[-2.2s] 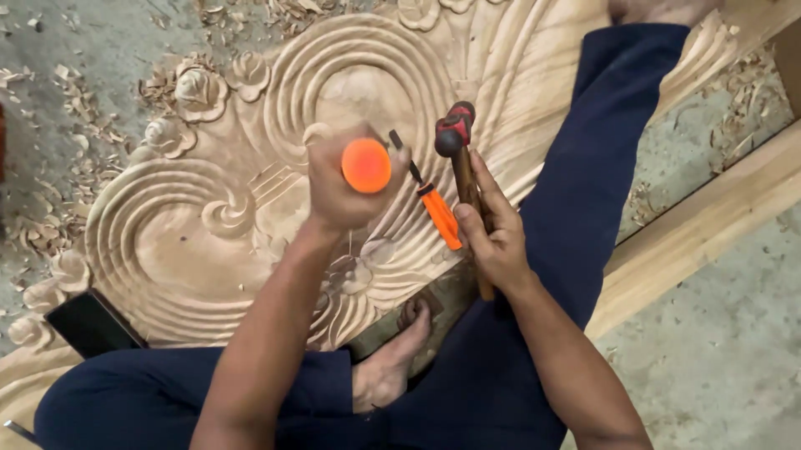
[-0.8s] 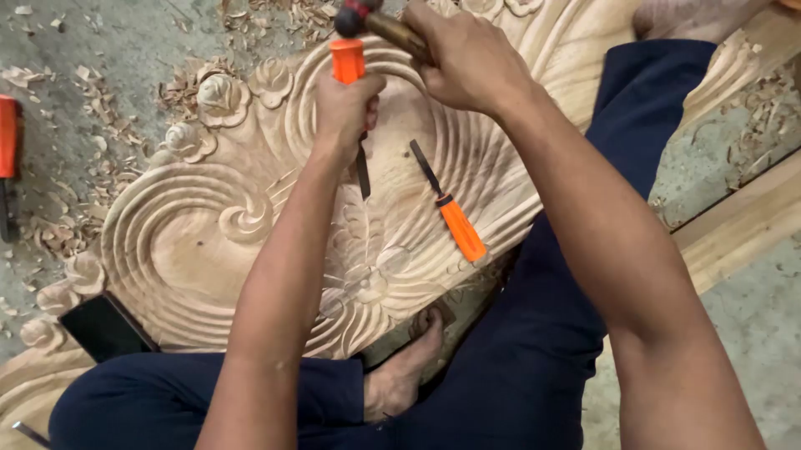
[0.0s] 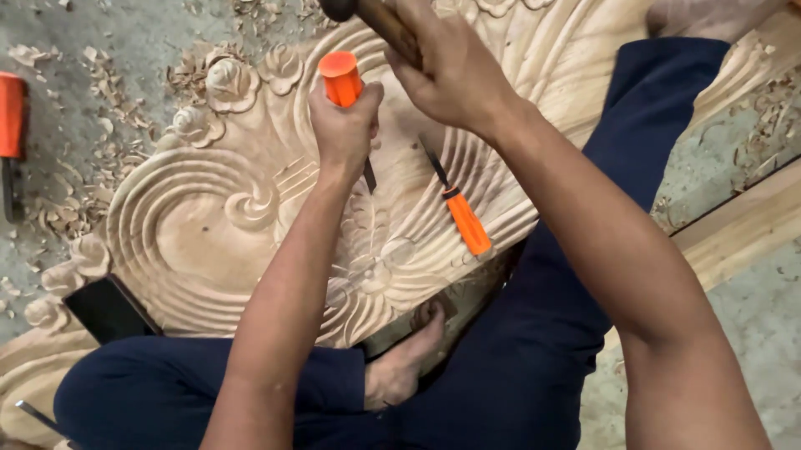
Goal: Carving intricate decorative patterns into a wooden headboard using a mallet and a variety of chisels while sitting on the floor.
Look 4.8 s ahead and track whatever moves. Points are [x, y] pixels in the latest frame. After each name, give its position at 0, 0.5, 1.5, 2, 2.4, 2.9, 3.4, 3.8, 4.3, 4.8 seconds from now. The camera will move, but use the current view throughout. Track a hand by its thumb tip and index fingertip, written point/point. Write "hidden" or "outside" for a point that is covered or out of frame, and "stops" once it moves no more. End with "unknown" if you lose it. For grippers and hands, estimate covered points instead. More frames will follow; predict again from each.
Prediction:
red and black hammer with wooden handle: [394, 31] [400, 86] [499, 88] [520, 153] [518, 151] [511, 147] [543, 224] [580, 169] [529, 158] [558, 184]
long gouge chisel with flared orange handle: [354, 125] [351, 138] [330, 110] [347, 274] [326, 170] [356, 181] [407, 158] [327, 172] [333, 153] outside
left hand: [377, 89]/[365, 103] [375, 91]/[360, 95] [336, 69]/[325, 71] [372, 294]/[399, 269] [359, 142]/[339, 152] [395, 166]/[375, 177] [442, 162]/[430, 153] [357, 152]/[338, 163] [348, 116]/[328, 123] [415, 288]/[398, 281]
right hand: [392, 54]/[386, 11] [404, 94]/[389, 64] [479, 86]/[494, 62] [478, 136]/[493, 106] [475, 134]/[489, 105] [474, 132]/[489, 101] [491, 166]/[486, 137] [486, 145]/[495, 133] [474, 156]/[480, 131] [500, 141]/[521, 113]

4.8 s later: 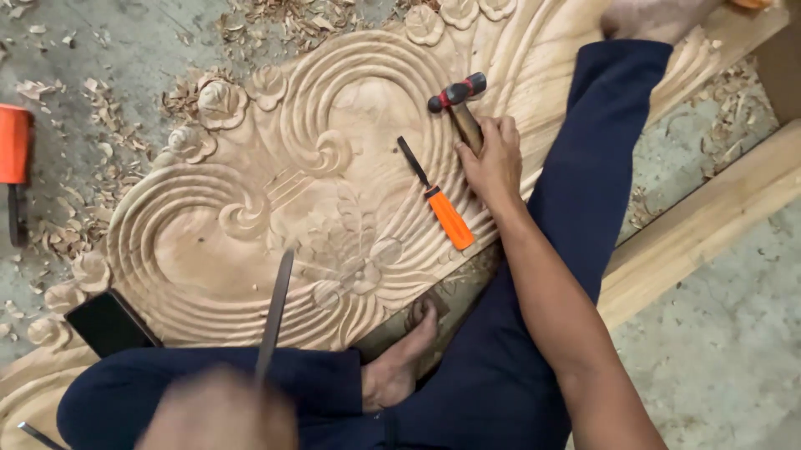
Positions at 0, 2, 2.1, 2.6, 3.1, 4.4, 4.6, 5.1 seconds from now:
red and black hammer with wooden handle: [476, 141] [440, 163] stops
long gouge chisel with flared orange handle: [259, 381] hidden outside [263, 274] [231, 334] stops
small flat chisel with orange handle: [432, 193] [432, 193] [432, 193] [432, 193] [432, 193] [337, 294] [352, 281] [346, 314]
left hand: [375, 245]/[358, 235] [432, 133]/[455, 74] [356, 231]/[377, 177] [311, 280]/[321, 256] [365, 247]/[386, 219] [345, 281]/[343, 276] [346, 274]/[348, 266] [351, 302]/[352, 289]
right hand: [459, 144]/[475, 119] [635, 233]/[648, 229] [630, 238]/[641, 231] [639, 251]/[644, 237] [430, 225]/[451, 180] [330, 301]/[338, 283] [339, 291]/[347, 272] [340, 315]/[346, 295]

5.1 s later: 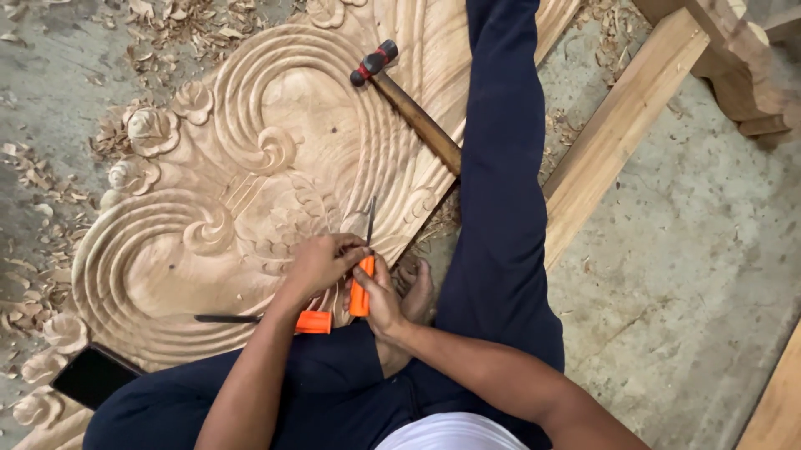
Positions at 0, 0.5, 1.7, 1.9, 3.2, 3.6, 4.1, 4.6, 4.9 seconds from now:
small flat chisel with orange handle: [367, 254] [445, 189] [371, 248] [354, 281] [330, 219] [312, 211] [275, 196] [313, 223] [303, 228]
left hand: [366, 249]/[362, 241] [332, 240]/[345, 216] [357, 277]/[356, 264] [390, 247]/[394, 241] [380, 223]/[396, 229] [367, 218]/[384, 224] [356, 203]/[372, 203] [373, 217]/[391, 221] [368, 219]/[384, 217]
right hand: [357, 267]/[357, 251] [414, 198]/[436, 176] [399, 213]/[409, 191] [402, 257]/[405, 225] [426, 240]/[397, 217] [408, 235]/[382, 210] [388, 195]/[368, 184] [414, 240]/[391, 216] [411, 249]/[396, 217]

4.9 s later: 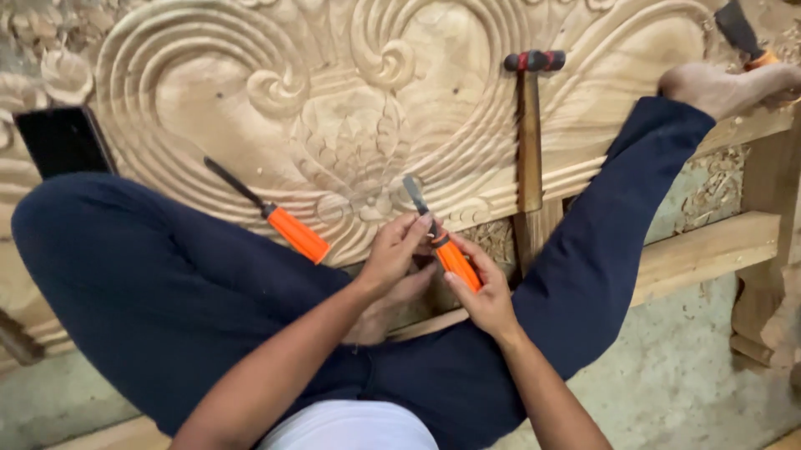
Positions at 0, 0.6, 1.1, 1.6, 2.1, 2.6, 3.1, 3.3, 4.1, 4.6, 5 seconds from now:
small flat chisel with orange handle: [439, 240] [441, 227] [436, 230] [440, 228] [453, 226] [475, 226] [469, 225] [469, 227] [367, 282] [351, 288] [354, 290]
left hand: [420, 223]/[432, 229] [341, 211]/[364, 178] [328, 218]/[344, 205] [345, 245]/[348, 240] [340, 257]/[338, 254] [330, 232]/[340, 203] [344, 253]/[352, 229] [344, 251]/[351, 222] [341, 252]/[331, 246] [358, 249]/[338, 245] [360, 247]/[345, 242]
right hand: [444, 278]/[449, 239] [438, 261]/[452, 225] [435, 262]/[449, 226] [438, 262]/[452, 224] [446, 261]/[468, 221] [452, 259]/[474, 224] [454, 252]/[468, 223] [453, 253]/[465, 224] [367, 288]/[371, 265] [349, 295]/[357, 260] [351, 295]/[360, 260]

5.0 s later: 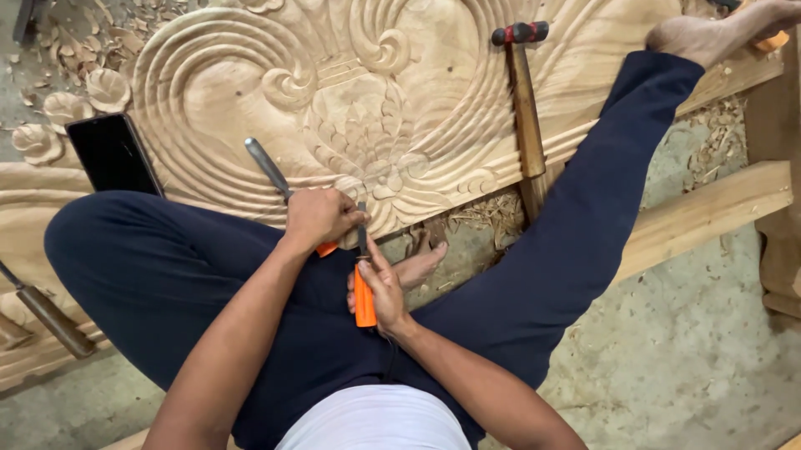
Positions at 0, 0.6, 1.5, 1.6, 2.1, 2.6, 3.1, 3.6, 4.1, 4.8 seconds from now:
small flat chisel with orange handle: [364, 260] [366, 257] [360, 255] [359, 258] [351, 256] [355, 253] [355, 256] [361, 253] [432, 234] [384, 257]
left hand: [366, 218]/[352, 216] [366, 214]/[356, 211] [359, 209]/[345, 210] [361, 215]/[347, 215] [362, 213]/[350, 214] [362, 204]/[354, 204] [364, 210]/[353, 210] [363, 203]/[365, 207] [364, 235]/[370, 225] [377, 221]/[366, 224]
right hand: [362, 265]/[367, 234] [364, 261]/[369, 231] [358, 258]/[362, 227] [359, 262]/[361, 232] [359, 257]/[360, 233] [359, 256]/[363, 226] [361, 258]/[363, 230] [361, 259]/[382, 226] [430, 237]/[447, 209] [382, 259]/[383, 233]

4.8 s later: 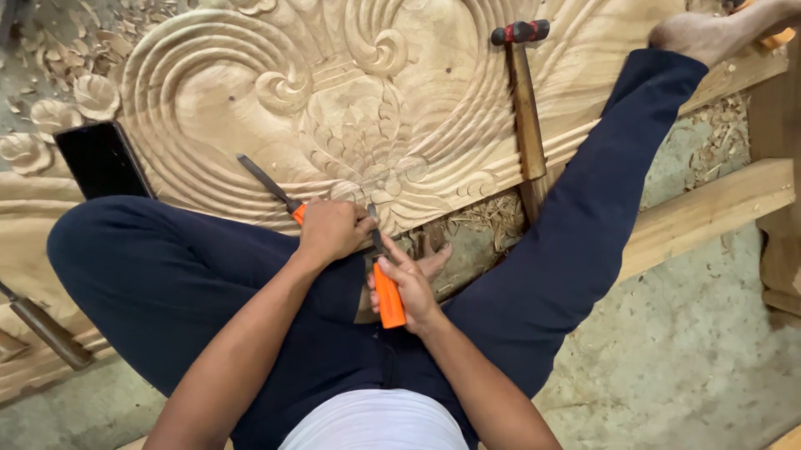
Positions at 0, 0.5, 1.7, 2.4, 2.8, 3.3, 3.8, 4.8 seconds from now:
small flat chisel with orange handle: [382, 259] [363, 263] [432, 238] [405, 241] [403, 244] [431, 225] [447, 217] [436, 206]
left hand: [375, 222]/[363, 225] [373, 223]/[365, 225] [381, 223]/[381, 201] [394, 224]/[386, 220] [389, 229]/[386, 223] [379, 193]/[376, 180] [439, 147]/[443, 124] [313, 32]/outside
right hand: [380, 260]/[380, 234] [355, 274]/[377, 236] [424, 249]/[440, 217] [400, 258]/[401, 220] [402, 260]/[404, 223] [422, 239]/[434, 204] [437, 230]/[451, 198] [425, 225]/[443, 190]

